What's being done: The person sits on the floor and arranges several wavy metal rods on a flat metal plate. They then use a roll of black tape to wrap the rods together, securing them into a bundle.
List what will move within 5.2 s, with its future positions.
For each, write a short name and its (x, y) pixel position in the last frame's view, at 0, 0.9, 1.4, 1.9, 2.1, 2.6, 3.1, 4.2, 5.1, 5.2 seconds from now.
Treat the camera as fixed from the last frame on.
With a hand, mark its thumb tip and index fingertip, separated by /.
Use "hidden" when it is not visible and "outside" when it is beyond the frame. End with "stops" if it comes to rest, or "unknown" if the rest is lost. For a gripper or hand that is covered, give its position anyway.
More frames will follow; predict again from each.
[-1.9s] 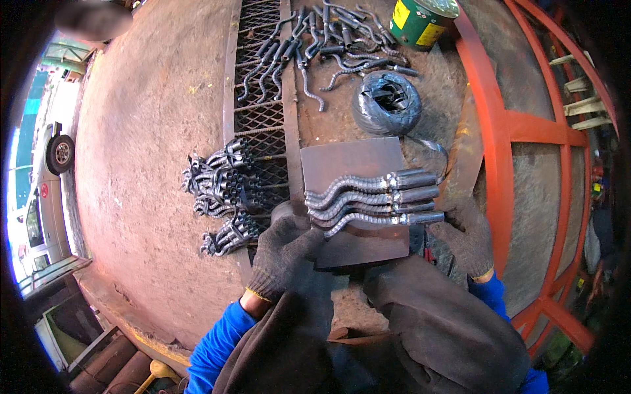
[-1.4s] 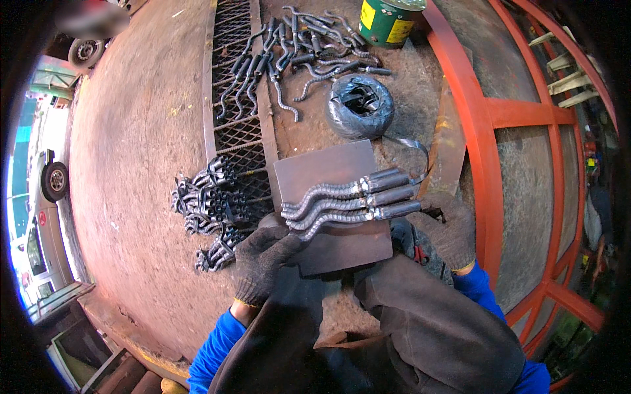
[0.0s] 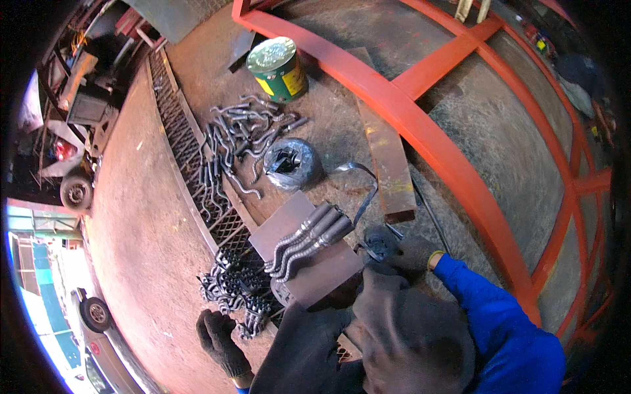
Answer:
black plastic tape strip: (376, 187) (444, 121) (391, 113) (381, 86) (297, 27) hidden outside hidden (244, 44) (249, 54)
left hand: (208, 318)/(211, 312) outside outside (281, 381)/(278, 376) outside outside unknown
right hand: (385, 260)/(397, 254) (508, 119)/(483, 119) (480, 48)/(454, 41) outside outside unknown

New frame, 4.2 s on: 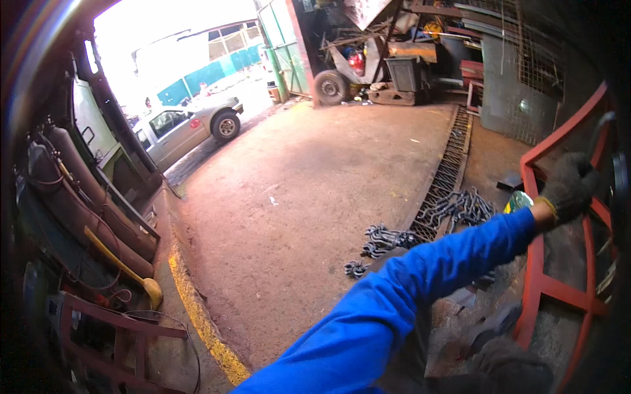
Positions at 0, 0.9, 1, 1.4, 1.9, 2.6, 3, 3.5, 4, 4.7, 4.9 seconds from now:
black plastic tape strip: hidden (532, 187) (530, 192) (519, 210) (526, 184) (508, 174) (501, 173) (492, 207) (514, 240) (519, 233) (511, 248)
left hand: (591, 175)/(585, 178) (519, 160)/(525, 172) (520, 157)/(528, 164) (501, 175)/(507, 183) (507, 215)/(506, 218) (518, 205)/(518, 211) (515, 204)/(522, 193) (457, 157)/(490, 159) (483, 202)/(484, 197) (475, 204)/(464, 194) (480, 204)/(471, 192)
right hand: (559, 284)/(561, 274) (543, 212)/(539, 215) (540, 215)/(536, 220) (527, 237)/(523, 241) (524, 218)/(519, 223) (518, 219)/(522, 213) (520, 211)/(510, 206) (522, 229)/(516, 226) (542, 239)/(542, 223) (546, 233)/(543, 227) (538, 230)/(533, 222)

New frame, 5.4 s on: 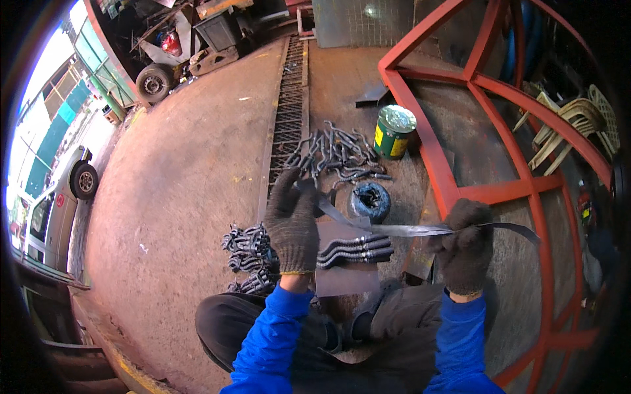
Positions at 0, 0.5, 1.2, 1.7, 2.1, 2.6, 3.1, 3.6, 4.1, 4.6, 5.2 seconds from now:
black plastic tape strip: (409, 230) (391, 241) (384, 253) (363, 298) (360, 276) (355, 238) (376, 230) (403, 247) (400, 250) (376, 297) (375, 237)
left hand: (310, 187)/(299, 172) (300, 195)/(294, 186) (296, 198)/(296, 197) (299, 191)/(316, 189) (277, 185)/(294, 181) (309, 197)/(315, 177) (288, 196)/(294, 185) (323, 217)/(326, 209) (302, 212)/(303, 208) (341, 240)/(349, 231) (369, 269)/(373, 256)
right hand: (465, 236)/(460, 205) (425, 273)/(447, 204) (412, 270)/(416, 241) (381, 354)/(364, 341) (368, 334)/(363, 324) (363, 273)/(336, 246) (426, 225)/(419, 205) (425, 230)/(433, 205) (442, 253)/(425, 235) (410, 248)/(402, 254) (382, 242)/(374, 254)

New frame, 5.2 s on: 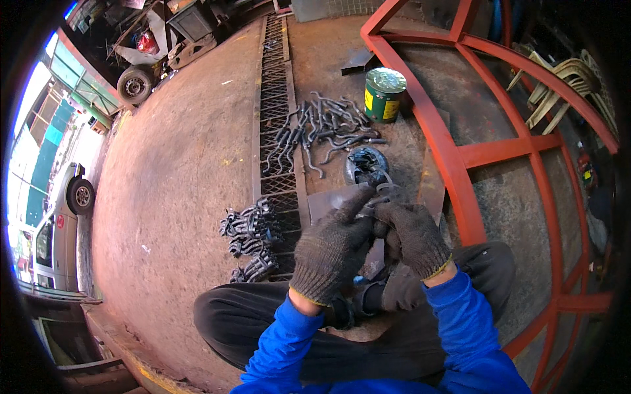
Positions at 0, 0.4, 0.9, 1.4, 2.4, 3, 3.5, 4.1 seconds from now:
black plastic tape strip: (373, 202) (360, 204) (320, 212) (345, 200) (342, 204) (340, 211) (331, 220) (346, 193)
left hand: (370, 237)/(373, 223) (351, 216)/(351, 202) (318, 199)/(317, 191) (307, 201)/(304, 193) (294, 198)/(290, 190) (291, 199)/(289, 193) (297, 198)/(295, 187) (313, 198)/(310, 192)
right hand: (381, 207)/(374, 221) (389, 199)/(375, 201) (350, 286)/(342, 252) (383, 219)/(389, 201) (356, 235)/(363, 220) (352, 241)/(363, 224) (357, 249)/(357, 216) (376, 224)/(378, 210)

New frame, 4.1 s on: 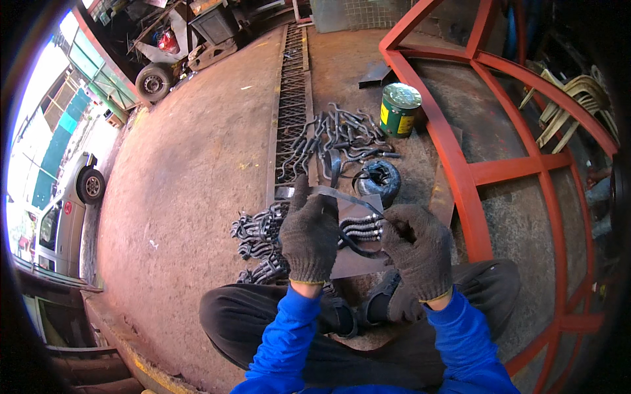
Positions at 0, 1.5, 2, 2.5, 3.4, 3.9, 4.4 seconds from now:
black plastic tape strip: (360, 202) (331, 224) (372, 220) (355, 213) (375, 219) (379, 205) (389, 203)
left hand: (328, 204)/(325, 199) (339, 212)/(340, 191) (351, 217)/(354, 202) (353, 217)/(352, 200) (380, 234)/(377, 208) (379, 228)/(380, 205) (388, 230)/(390, 207)
right hand: (387, 232)/(390, 219) (383, 237)/(384, 233) (409, 226)/(411, 217) (429, 206)/(424, 201) (384, 259)/(386, 233) (392, 235)/(396, 212) (402, 219)/(406, 207)

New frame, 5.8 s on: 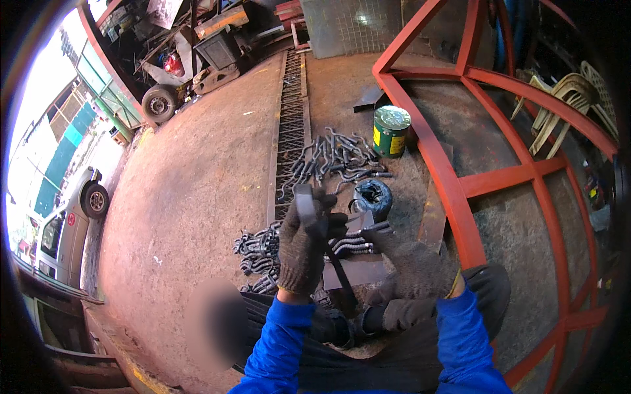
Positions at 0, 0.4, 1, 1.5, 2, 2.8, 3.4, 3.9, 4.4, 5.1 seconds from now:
black plastic tape strip: (317, 225) (300, 259) (341, 239) (355, 224) (367, 229) (376, 244) (359, 241) (361, 225) (355, 225) (347, 249)
left hand: (319, 211)/(324, 196) (344, 238)/(343, 220) (349, 242)/(329, 191) (355, 242)/(336, 201) (364, 230)/(361, 220) (365, 238)/(368, 226) (362, 226)/(358, 208) (353, 223)/(349, 207) (338, 238)/(349, 225) (334, 216)/(347, 212)
right hand: (372, 280)/(365, 240) (345, 265)/(335, 262) (385, 222)/(385, 211) (387, 223)/(386, 211) (398, 218)/(400, 201) (397, 221)/(391, 202) (383, 234)/(381, 228) (370, 249)/(368, 232) (393, 224)/(387, 212) (360, 273)/(345, 264)

